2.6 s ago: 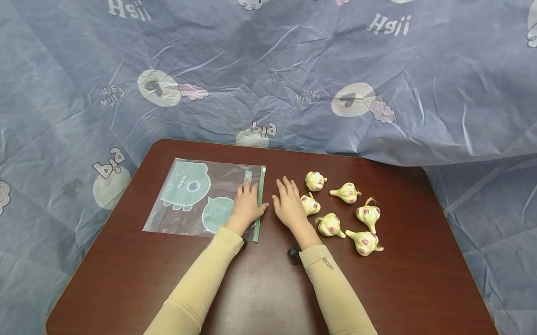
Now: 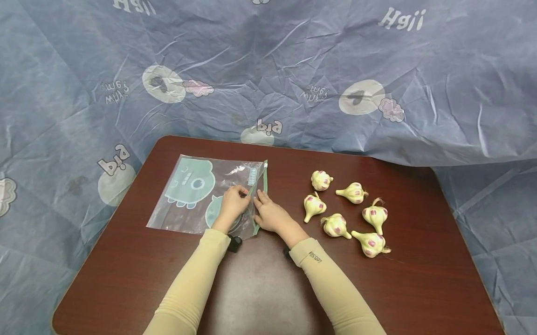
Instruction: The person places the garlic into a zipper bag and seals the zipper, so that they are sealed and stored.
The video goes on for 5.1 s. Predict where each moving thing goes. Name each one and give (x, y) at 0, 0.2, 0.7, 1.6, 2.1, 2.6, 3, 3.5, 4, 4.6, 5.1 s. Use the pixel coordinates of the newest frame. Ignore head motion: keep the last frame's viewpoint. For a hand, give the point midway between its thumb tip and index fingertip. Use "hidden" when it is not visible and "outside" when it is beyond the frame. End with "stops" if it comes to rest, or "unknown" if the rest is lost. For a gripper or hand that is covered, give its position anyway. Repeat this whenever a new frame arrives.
left hand: (254, 196) (254, 195) (254, 194) (256, 196) (247, 190) (234, 180) (229, 177) (241, 183) (250, 189) (245, 185) (252, 187)
right hand: (259, 208) (259, 209) (263, 214) (263, 223) (264, 223) (269, 222) (270, 221) (261, 222) (256, 213) (260, 214) (261, 214)

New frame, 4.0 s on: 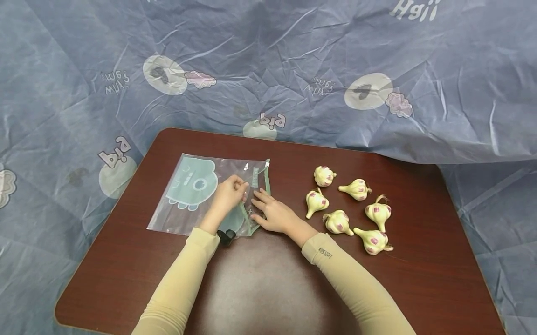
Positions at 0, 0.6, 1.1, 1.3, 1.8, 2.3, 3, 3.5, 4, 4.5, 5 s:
right hand: (258, 209) (262, 210) (263, 210) (264, 208) (265, 204) (274, 197) (359, 190) (400, 220) (390, 236) (382, 241) (384, 242)

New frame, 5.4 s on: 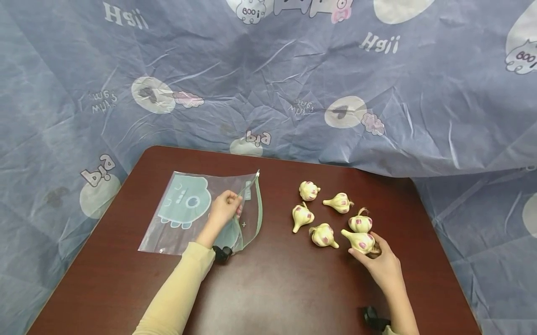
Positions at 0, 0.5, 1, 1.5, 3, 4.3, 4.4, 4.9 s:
clear zipper bag with green cartoon print: (203, 211) (204, 212) (204, 212) (206, 212) (211, 208) (218, 207) stops
garlic bulb with purple marks: (362, 242) (335, 219) (303, 203) (271, 200) (256, 207) stops
right hand: (368, 241) (343, 218) (309, 204) (276, 200) (261, 207) (257, 207) (257, 206) (274, 203)

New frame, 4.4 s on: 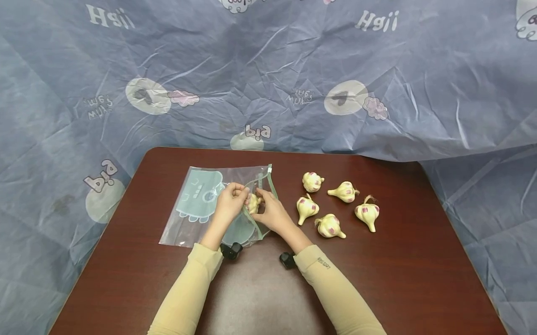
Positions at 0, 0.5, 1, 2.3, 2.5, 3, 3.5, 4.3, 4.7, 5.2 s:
garlic bulb with purple marks: (330, 225) (330, 225) (330, 225) (330, 225) (331, 225) (331, 225) (329, 226) (324, 208) (303, 196) (278, 195)
right hand: (259, 202) (276, 198) (316, 192) (334, 221) (335, 223) (334, 225) (336, 225) (332, 207) (312, 195) (285, 195)

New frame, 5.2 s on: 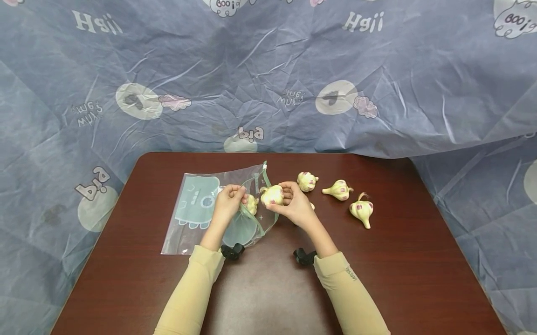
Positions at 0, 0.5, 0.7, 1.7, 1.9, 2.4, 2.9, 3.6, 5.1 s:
garlic bulb with purple marks: (273, 195) (261, 205) (258, 205) (247, 213) (244, 216) stops
right hand: (280, 196) (266, 205) (262, 205) (256, 205) (262, 203) (291, 191) (312, 188) (315, 196) (309, 202)

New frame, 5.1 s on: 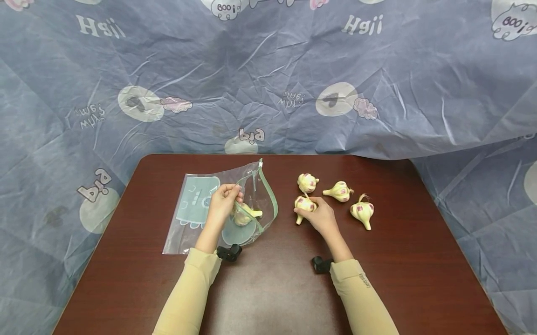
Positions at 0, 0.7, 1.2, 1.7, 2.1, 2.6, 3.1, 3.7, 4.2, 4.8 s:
garlic bulb with purple marks: (304, 206) (301, 194) (287, 189) (267, 195) (261, 202) (257, 210) stops
right hand: (309, 203) (307, 192) (291, 187) (270, 196) (263, 202) (258, 210) (255, 213) (259, 212) (274, 202) (316, 192)

